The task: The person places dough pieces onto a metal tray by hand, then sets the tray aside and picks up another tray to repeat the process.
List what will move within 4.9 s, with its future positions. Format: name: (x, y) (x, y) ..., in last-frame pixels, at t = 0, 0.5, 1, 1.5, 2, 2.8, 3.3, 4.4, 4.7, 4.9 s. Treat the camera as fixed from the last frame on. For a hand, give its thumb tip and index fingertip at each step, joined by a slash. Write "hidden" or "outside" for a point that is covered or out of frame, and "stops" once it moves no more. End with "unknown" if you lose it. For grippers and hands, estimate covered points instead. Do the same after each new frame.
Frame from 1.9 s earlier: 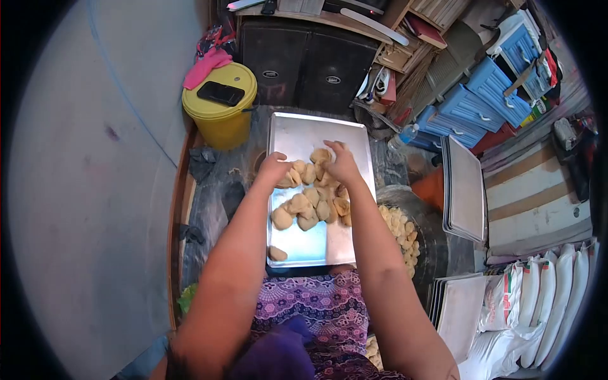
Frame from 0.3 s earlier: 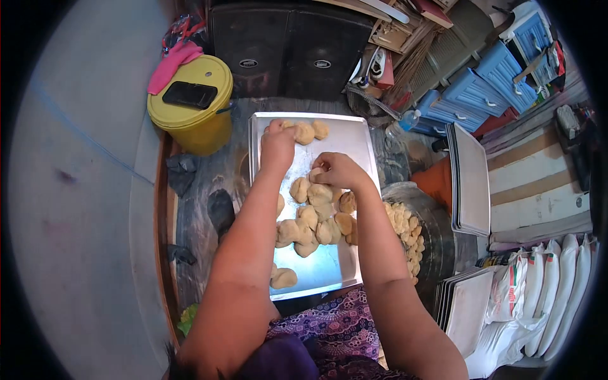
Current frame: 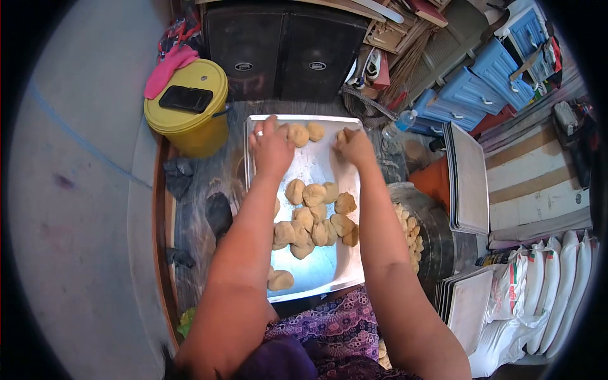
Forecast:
dough piece: hidden hidden hidden hidden (299, 156) (323, 157) stops
dough piece: hidden hidden hidden hidden hidden hidden hidden hidden (341, 180) (302, 186)
left hand: (287, 140)/(286, 128) (295, 146)/(294, 135) (294, 146)/(294, 133) (281, 139)/(279, 124) (270, 204)/(271, 188) (297, 169)/(301, 152) (278, 169)/(266, 143) (285, 206)/(287, 198) (278, 216)/(275, 198) (279, 200)/(272, 190)
right hand: (341, 143)/(344, 132) (315, 139)/(314, 120) (324, 139)/(325, 128) (301, 144)/(304, 129) (300, 160)/(304, 146) (319, 164)/(324, 145) (352, 163)/(358, 150) (342, 189)/(342, 170) (335, 188)/(341, 170) (304, 194)/(309, 174)

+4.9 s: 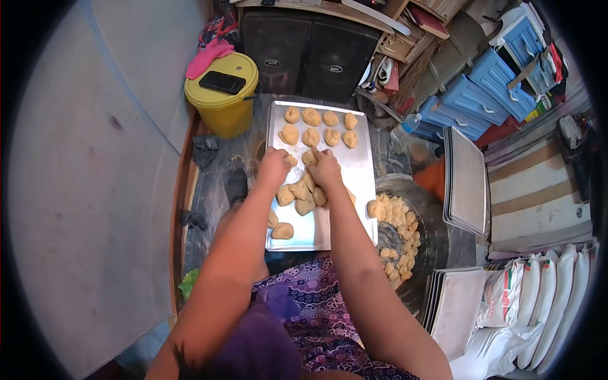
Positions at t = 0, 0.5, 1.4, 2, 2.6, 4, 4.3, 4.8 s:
dough piece: hidden hidden hidden hidden hidden (366, 185) (354, 181) (356, 184)
left hand: (290, 164)/(285, 156) (306, 154)/(309, 146) (327, 171)/(323, 161) (302, 172)/(296, 166) (297, 209)/(295, 196) (333, 186)/(338, 182) (333, 190)/(336, 183) (276, 213)/(274, 202)
right hand: (311, 164)/(316, 150) (338, 159)/(343, 155) (344, 164)/(345, 154) (325, 174)/(326, 159) (314, 188)/(320, 177) (360, 193)/(362, 185) (354, 191)/(353, 185) (372, 205)/(372, 197)

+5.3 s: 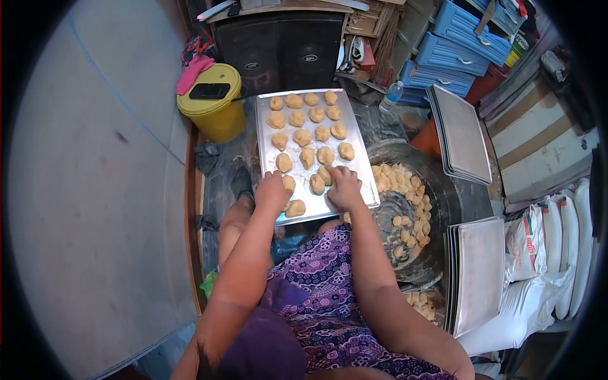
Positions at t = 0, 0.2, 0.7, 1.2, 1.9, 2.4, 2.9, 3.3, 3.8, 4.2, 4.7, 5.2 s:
left hand: (290, 192)/(280, 180) (292, 192)/(277, 179) (294, 188)/(289, 175) (311, 187)/(311, 175) (281, 198)/(276, 199) (286, 190)/(282, 177) (291, 196)/(289, 183) (309, 193)/(315, 183) (303, 177)/(301, 169) (278, 164)/(277, 156) (287, 170)/(289, 157) (280, 164)/(285, 157)
right hand: (333, 188)/(333, 169) (329, 194)/(327, 170) (319, 193)/(318, 170) (349, 189)/(354, 174) (288, 220)/(284, 209) (367, 197)/(371, 186) (315, 192)/(312, 181) (329, 190)/(328, 177) (350, 187)/(355, 174) (347, 162)/(353, 148) (328, 163)/(324, 146) (309, 165)/(304, 153)

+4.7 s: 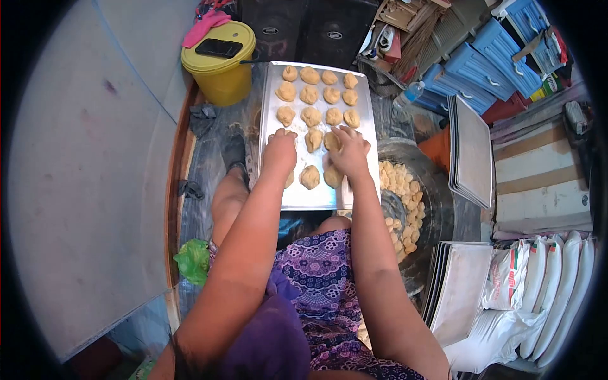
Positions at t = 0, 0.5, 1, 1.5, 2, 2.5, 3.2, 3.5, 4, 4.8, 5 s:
left hand: (290, 150)/(294, 136) (284, 142)/(290, 135) (286, 150)/(290, 140) (288, 147)/(283, 134) (288, 148)/(279, 137) (291, 149)/(285, 138) (296, 147)/(289, 135) (303, 144)/(296, 128) (312, 114)/(320, 117) (403, 233)/(397, 214) (402, 232)/(392, 228)
right hand: (337, 151)/(335, 132) (316, 149)/(312, 134) (311, 152)/(310, 132) (311, 119)/(309, 115) (315, 113)/(313, 104) (351, 125)/(350, 122) (297, 104)/(307, 89) (328, 95)/(344, 82) (310, 128)/(321, 105) (421, 239)/(437, 228) (395, 225)/(396, 219)

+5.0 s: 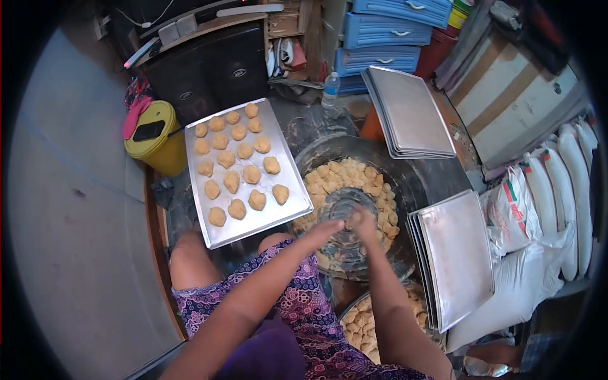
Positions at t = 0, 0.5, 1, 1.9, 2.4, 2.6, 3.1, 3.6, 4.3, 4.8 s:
metal baking tray: (411, 111) (411, 111) (409, 146) (241, 162) (241, 166) (233, 168) (243, 169) stops
left hand: (341, 224)/(338, 223) (348, 235)/(340, 235) (343, 226)/(337, 230) (196, 186)/(191, 177) (194, 193)/(193, 186) (192, 187)/(186, 177) (222, 185)/(206, 173) (338, 221)/(333, 207) (345, 246)/(344, 244) (343, 248)/(342, 241)
right hand: (352, 218)/(353, 212) (403, 145)/(402, 153) (409, 179)/(407, 174) (314, 185)/(320, 175) (297, 202)/(309, 185) (284, 164)/(305, 133) (222, 158)/(235, 136) (360, 218)/(370, 214) (381, 209)/(386, 208) (371, 186)/(386, 183)

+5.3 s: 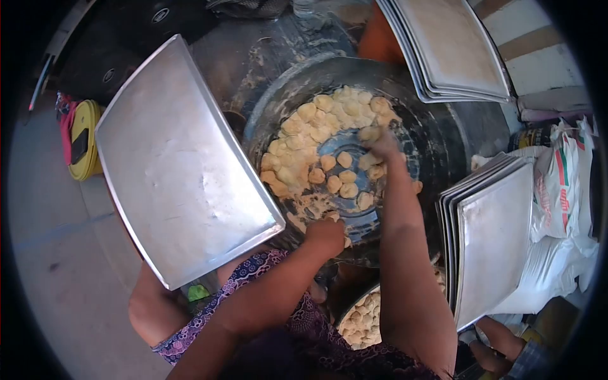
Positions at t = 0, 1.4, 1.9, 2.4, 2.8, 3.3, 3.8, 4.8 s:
handful of dough pieces: hidden hidden hidden (344, 236) (337, 236) (330, 238) (353, 220) (126, 215)
left hand: (342, 240)/(338, 224) (325, 229)/(317, 218) (309, 225)/(303, 219) (306, 227)/(297, 217) (306, 231)/(300, 220) (317, 231)/(312, 223) (336, 215)/(327, 209) (126, 162)/(126, 145)
right hand: (365, 150)/(376, 136) (359, 144)/(378, 133) (305, 176)/(324, 151) (378, 190)/(396, 183) (313, 243)/(331, 212) (325, 242)/(329, 217) (355, 212)/(373, 197) (152, 204)/(144, 164)

